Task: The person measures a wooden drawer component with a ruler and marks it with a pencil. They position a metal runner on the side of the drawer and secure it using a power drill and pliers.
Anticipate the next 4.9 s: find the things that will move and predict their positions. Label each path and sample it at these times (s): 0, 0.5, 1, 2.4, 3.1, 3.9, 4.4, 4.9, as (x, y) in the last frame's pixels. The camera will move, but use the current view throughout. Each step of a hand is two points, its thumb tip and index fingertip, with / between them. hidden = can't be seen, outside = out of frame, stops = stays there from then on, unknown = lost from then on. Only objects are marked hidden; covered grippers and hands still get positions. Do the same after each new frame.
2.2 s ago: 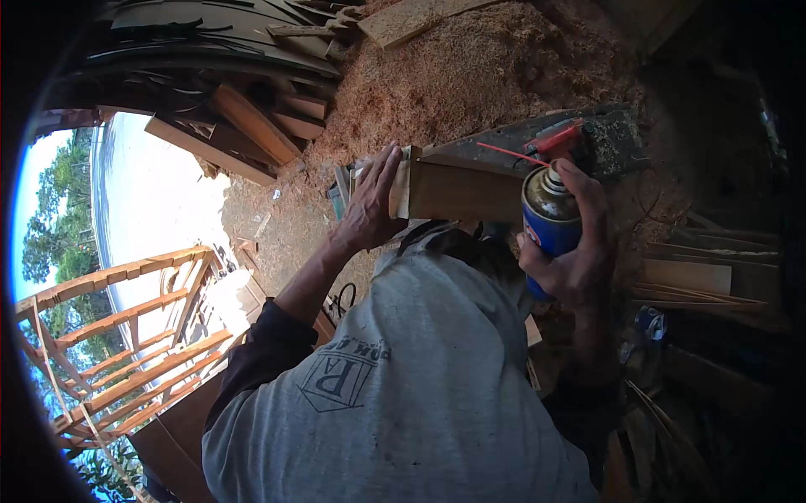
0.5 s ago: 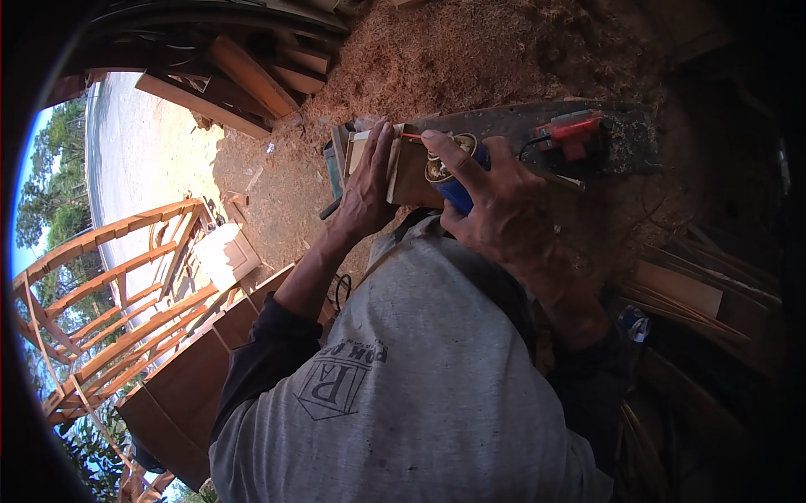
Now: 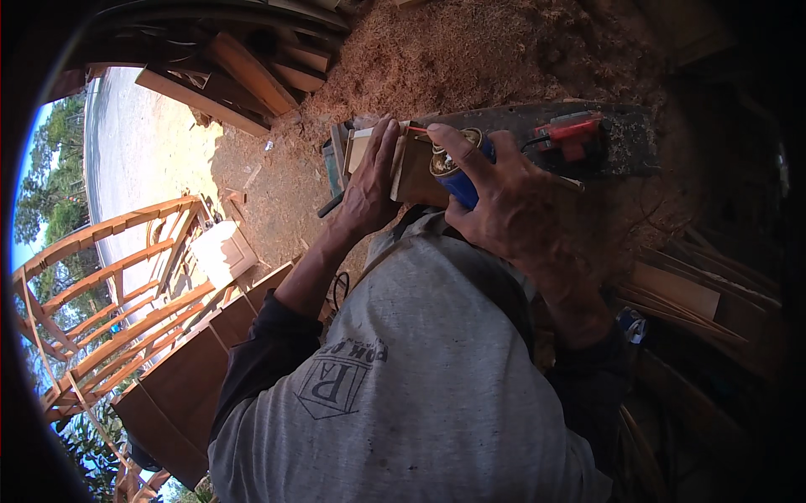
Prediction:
wooden drawer with white runner: (413, 167) (412, 167) (413, 167) hidden (431, 165) (422, 165) (424, 166) (474, 184)
blue spray can with red straw: (458, 171) (459, 171) (460, 171) (467, 172) (503, 185) (471, 179) (471, 181) (571, 224)
right hand: (455, 196)/(435, 127) (457, 198)/(436, 127) (455, 197)/(434, 128) (463, 197)/(443, 126) (487, 195)/(509, 110) (467, 198)/(451, 125) (466, 202)/(451, 128) (534, 228)/(624, 184)

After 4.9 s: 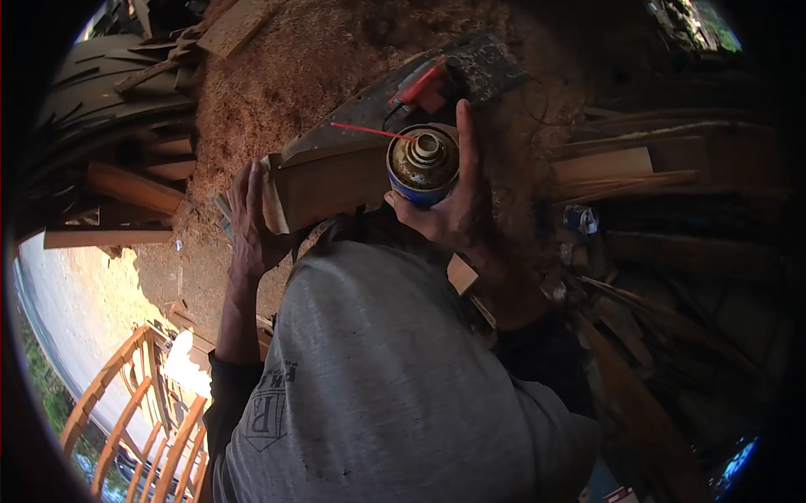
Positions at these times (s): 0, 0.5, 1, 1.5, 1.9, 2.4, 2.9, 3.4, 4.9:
wooden drawer with white runner: (334, 186) (390, 163) (382, 166) (293, 174) (268, 177) (269, 175) (278, 177) (279, 170) (285, 192)
blue spray can with red straw: (423, 170) (539, 349) (535, 371) hidden hidden hidden hidden hidden hidden
left hand: (312, 219)/(258, 161) (336, 207)/(293, 124) (379, 201)/(359, 107) (343, 215)/(378, 135) (333, 207)/(366, 145) (340, 202)/(365, 143) (347, 200)/(367, 142) (351, 196)/(371, 136) (356, 193)/(372, 159)
right hand: (396, 193)/(451, 102) (538, 341)/(572, 370) (547, 372)/(562, 408) (447, 216)/(469, 193) (377, 167)/(390, 156) (388, 164)/(392, 158) (393, 166)/(403, 152) (399, 160)/(415, 144) (407, 176)/(412, 167)

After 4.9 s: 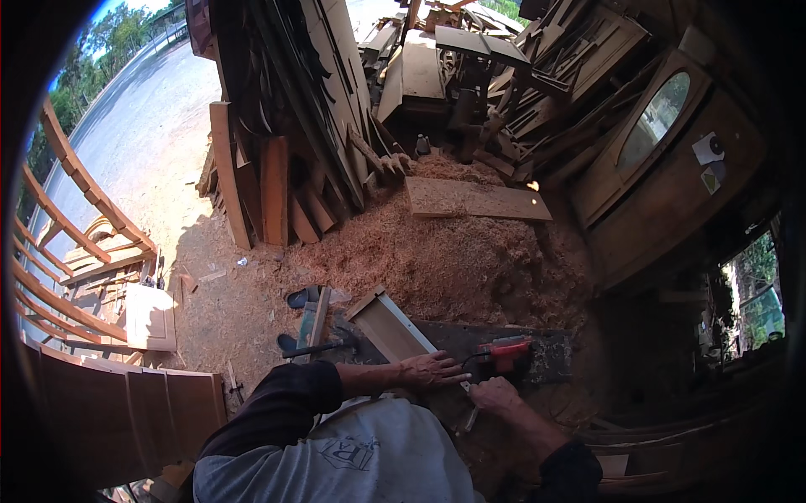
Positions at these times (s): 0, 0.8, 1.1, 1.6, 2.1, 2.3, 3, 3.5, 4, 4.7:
wooden drawer with white runner: (403, 346) (406, 339) (408, 340) (410, 346) (416, 348) (415, 349) (421, 350) (419, 348) stops
left hand: (441, 384)/(471, 373) (426, 395)/(475, 361) (430, 390)/(475, 359) (424, 388)/(470, 360) (419, 385)/(469, 359) stops

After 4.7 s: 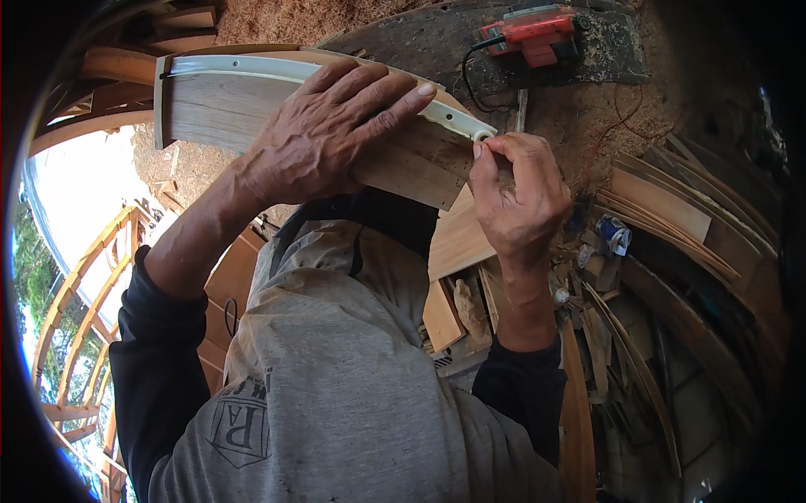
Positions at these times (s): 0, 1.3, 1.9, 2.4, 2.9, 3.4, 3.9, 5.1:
wooden drawer with white runner: (290, 122) (305, 80) (296, 120) (352, 111) (365, 80) hidden hidden hidden
left hand: (356, 178)/(428, 87) (375, 149)/(453, 131) (297, 180)/(386, 157) (341, 176)/(353, 168) (333, 160)/(326, 148) (481, 82)/(480, 59) (704, 99)/(703, 89) unknown
right hand: (475, 147)/(492, 143) (487, 164)/(495, 147) (381, 201)/(404, 178) (510, 179)/(512, 175) (561, 201)/(559, 201) (553, 219)/(546, 220) (651, 213)/(648, 211) unknown

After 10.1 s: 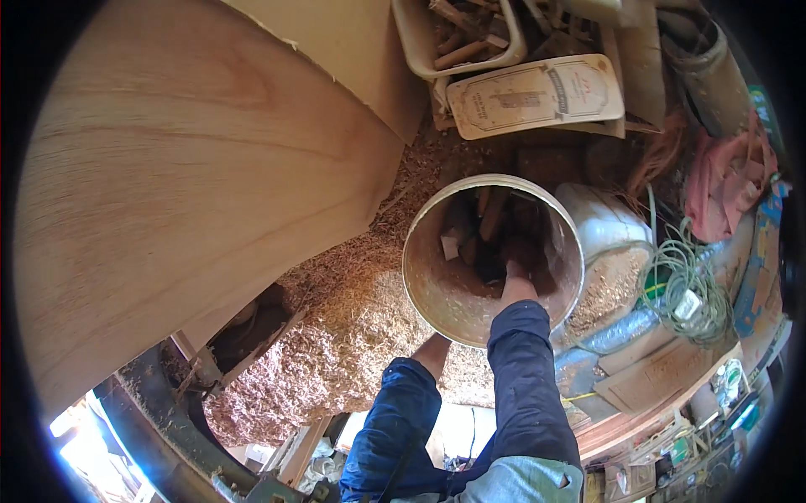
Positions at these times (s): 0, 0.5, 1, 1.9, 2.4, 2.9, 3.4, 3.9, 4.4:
dark metal pliers: hidden (502, 260) outside hidden hidden (571, 474) (533, 492) outside outside
left hand: outside outside outside (655, 421)/(655, 414) (665, 457)/(665, 454) (622, 474)/(626, 470) (596, 482)/(599, 478) outside outside
right hand: (510, 232)/(516, 219) (471, 301)/(484, 294) outside (515, 466)/(510, 463) (568, 475)/(565, 472) (571, 476)/(569, 474) (545, 489)/(544, 489) outside outside

